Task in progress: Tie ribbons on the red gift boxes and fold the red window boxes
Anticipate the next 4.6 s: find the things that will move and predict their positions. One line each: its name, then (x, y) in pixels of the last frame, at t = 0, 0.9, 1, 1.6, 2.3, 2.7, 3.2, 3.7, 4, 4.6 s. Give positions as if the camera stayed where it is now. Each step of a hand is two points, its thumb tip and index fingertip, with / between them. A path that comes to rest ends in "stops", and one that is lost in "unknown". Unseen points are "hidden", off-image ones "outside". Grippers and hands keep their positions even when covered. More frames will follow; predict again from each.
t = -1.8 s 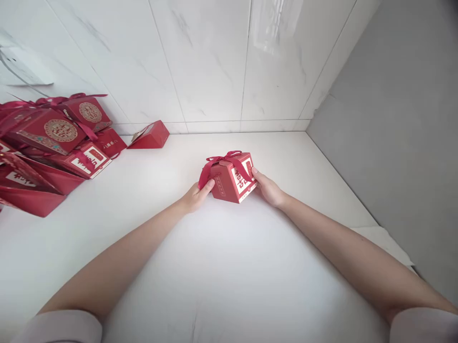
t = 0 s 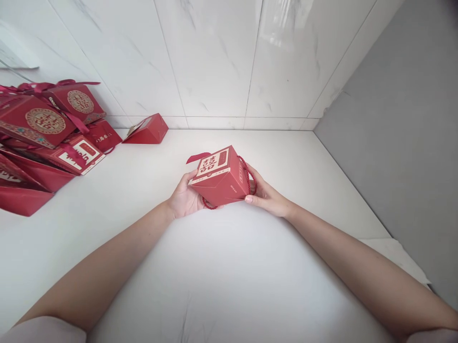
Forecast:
red gift box with ribbon bow and cord handles: (221, 176) (221, 177) (221, 176) (224, 179) (221, 179) (219, 179) (234, 187) (235, 189) (234, 188) (232, 185)
left hand: (197, 169)/(220, 171) (198, 170)/(220, 172) (197, 171)/(219, 172) (216, 188)/(217, 167) (215, 185)/(218, 173) (213, 184)/(217, 173) (227, 210)/(216, 165) (225, 215)/(216, 168) (226, 214)/(219, 172) (227, 212)/(224, 179)
right hand: (245, 199)/(240, 161) (246, 201)/(241, 162) (246, 199)/(242, 162) (243, 200)/(239, 167) (245, 192)/(236, 169) (245, 192)/(236, 167) (255, 180)/(239, 171) stops

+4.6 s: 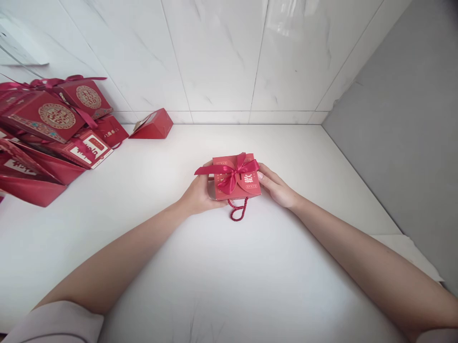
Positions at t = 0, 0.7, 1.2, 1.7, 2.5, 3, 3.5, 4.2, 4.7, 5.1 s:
left hand: (232, 205)/(228, 172) (232, 206)/(222, 160) stops

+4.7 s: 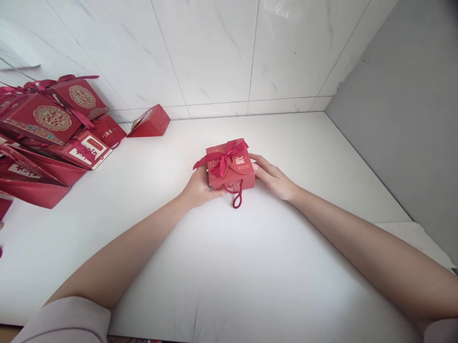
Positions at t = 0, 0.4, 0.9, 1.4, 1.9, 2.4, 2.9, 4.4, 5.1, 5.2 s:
red gift box with ribbon bow and cord handles: (230, 166) (231, 165) (230, 164) (230, 165) (230, 164) (230, 164) (230, 164) (241, 183) (238, 174) (234, 174)
left hand: (231, 192)/(227, 170) (229, 191)/(224, 168) (230, 192)/(226, 167) (231, 191)/(228, 169) (231, 190)/(228, 168) (231, 191)/(228, 169) (231, 190)/(230, 169) (232, 206)/(221, 160) (227, 203)/(219, 161) (226, 202)/(219, 161)
right hand: (252, 164)/(243, 154) (252, 164)/(242, 155) (252, 164)/(243, 155) (251, 164)/(242, 155) (251, 164)/(242, 156) (251, 165)/(243, 156) (251, 164)/(243, 156) (253, 166)/(243, 170) (253, 165)/(241, 169) (253, 164)/(240, 167)

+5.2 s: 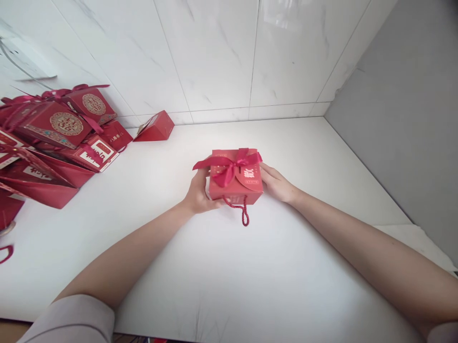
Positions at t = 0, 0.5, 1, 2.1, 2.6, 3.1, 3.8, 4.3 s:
red gift box with ribbon bow and cord handles: (235, 176) (224, 171) (206, 151) (237, 186) (237, 187) (227, 180) (230, 172) (225, 167)
left hand: (227, 203)/(221, 164) (206, 168)/(219, 163) (188, 153)/(216, 155) unknown
right hand: (254, 166)/(241, 169) (248, 186)/(242, 156) (245, 187)/(236, 177) (242, 197)/(229, 171) (242, 197)/(229, 172) (245, 183)/(236, 181) (250, 179)/(238, 165) (255, 181)/(242, 159)

